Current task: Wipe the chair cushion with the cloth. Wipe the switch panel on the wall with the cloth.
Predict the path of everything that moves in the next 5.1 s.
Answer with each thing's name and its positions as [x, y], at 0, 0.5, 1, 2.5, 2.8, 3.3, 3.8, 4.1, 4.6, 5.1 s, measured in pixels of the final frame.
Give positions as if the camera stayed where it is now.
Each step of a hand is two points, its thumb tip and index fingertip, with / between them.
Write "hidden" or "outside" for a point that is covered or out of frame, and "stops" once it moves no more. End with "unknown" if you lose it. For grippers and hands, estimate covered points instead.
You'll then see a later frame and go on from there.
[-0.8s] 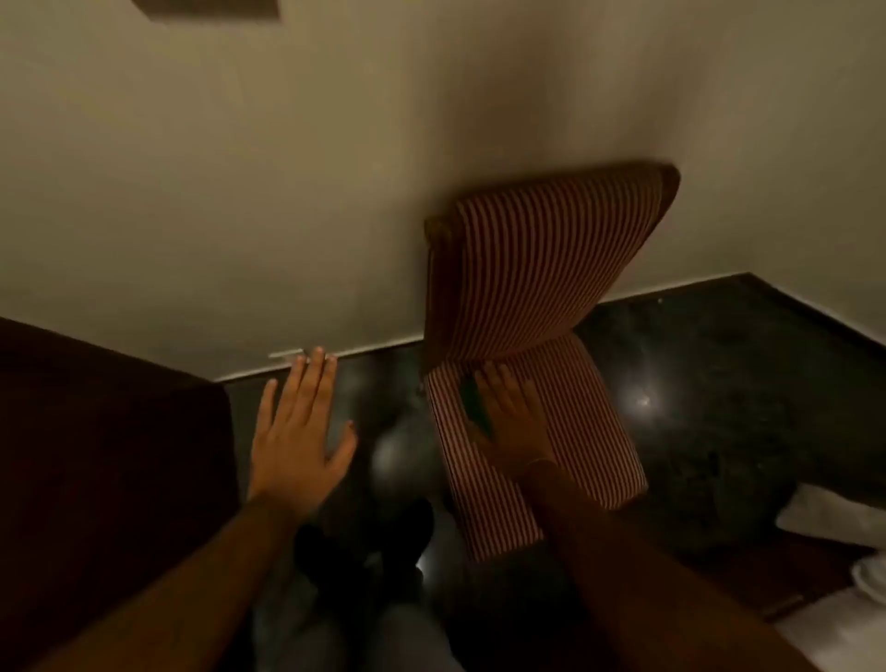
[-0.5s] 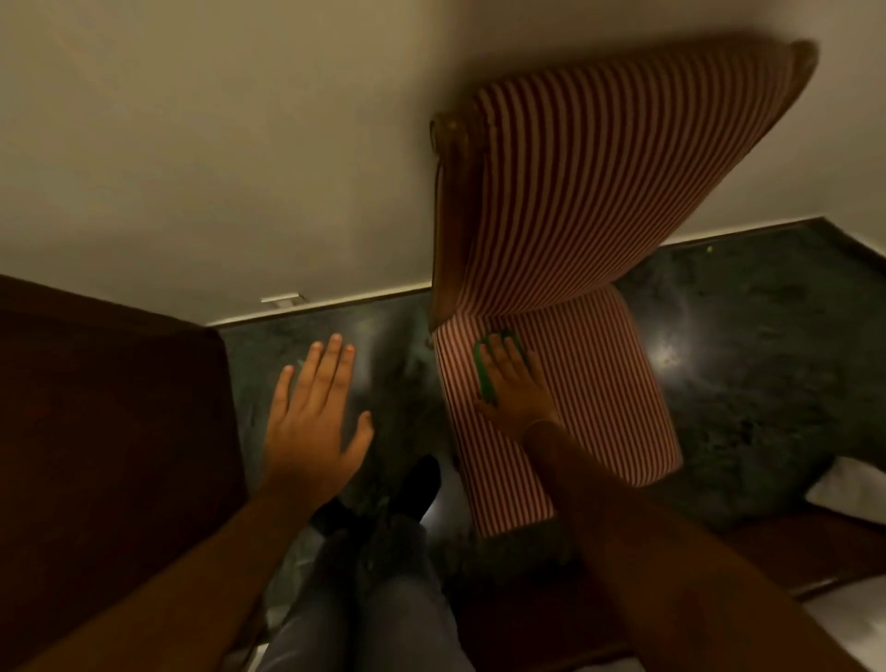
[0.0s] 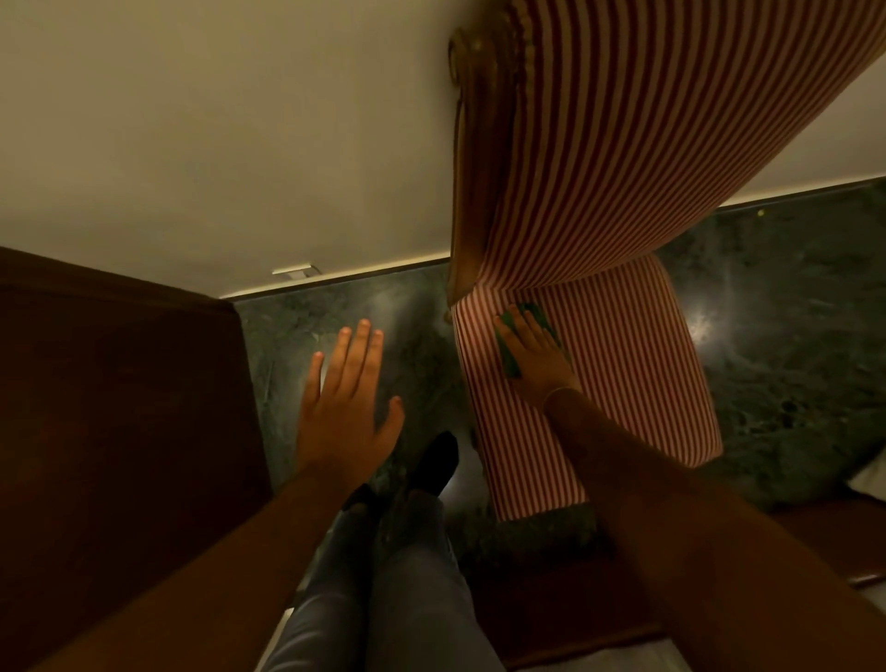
green cloth: [526, 339] [527, 339] [514, 256] hidden hidden hidden hidden hidden hidden hidden
left hand: [392, 392]/[365, 328] [347, 409]/[317, 335] [230, 365]/[123, 220] unknown
right hand: [515, 369]/[502, 316] [529, 356]/[514, 303] [508, 309]/[483, 210] unknown

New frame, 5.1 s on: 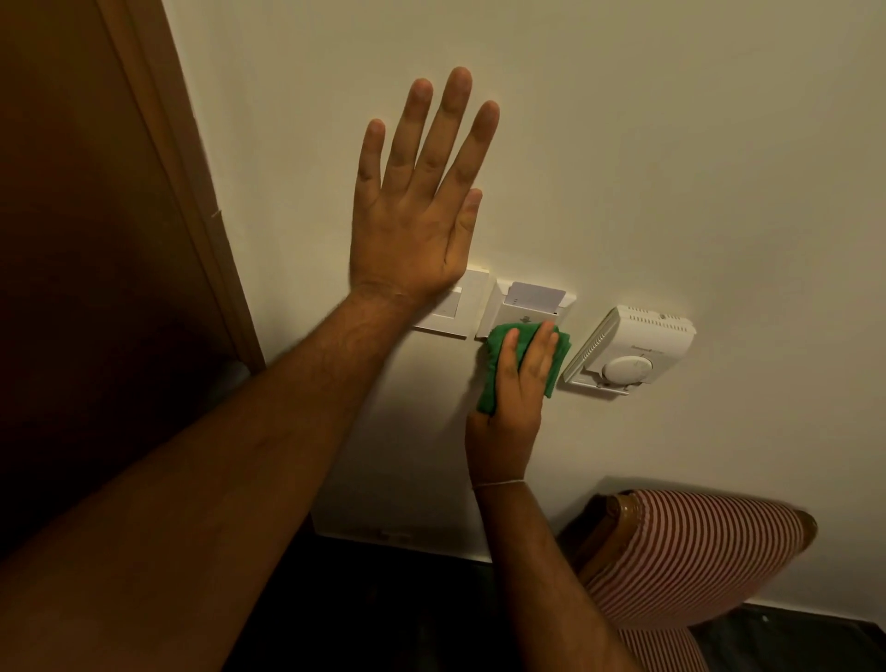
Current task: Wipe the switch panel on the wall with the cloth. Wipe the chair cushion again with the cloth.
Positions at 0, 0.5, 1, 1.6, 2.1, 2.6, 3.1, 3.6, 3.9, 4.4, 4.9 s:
green cloth: [523, 362] [515, 367] [500, 357] [495, 332] [533, 367] [580, 364] [735, 396] [713, 610] outside [604, 671] [608, 671]
left hand: [469, 183]/[464, 98] [469, 182]/[464, 99] [471, 185]/[467, 104] [472, 182]/[472, 105] [478, 183]/[475, 103] [469, 182]/[465, 80] [583, 401]/[577, 321] [611, 585]/[609, 520] [581, 649]/[567, 585] outside/[512, 638] outside/[510, 643]
right hand: [498, 383]/[521, 335] [492, 389]/[516, 338] [478, 378]/[511, 329] [478, 359]/[496, 308] [511, 387]/[543, 343] [557, 393]/[586, 332] [707, 428]/[739, 359] [692, 633]/[694, 576] outside/[637, 640] outside/[583, 636] outside/[588, 637]

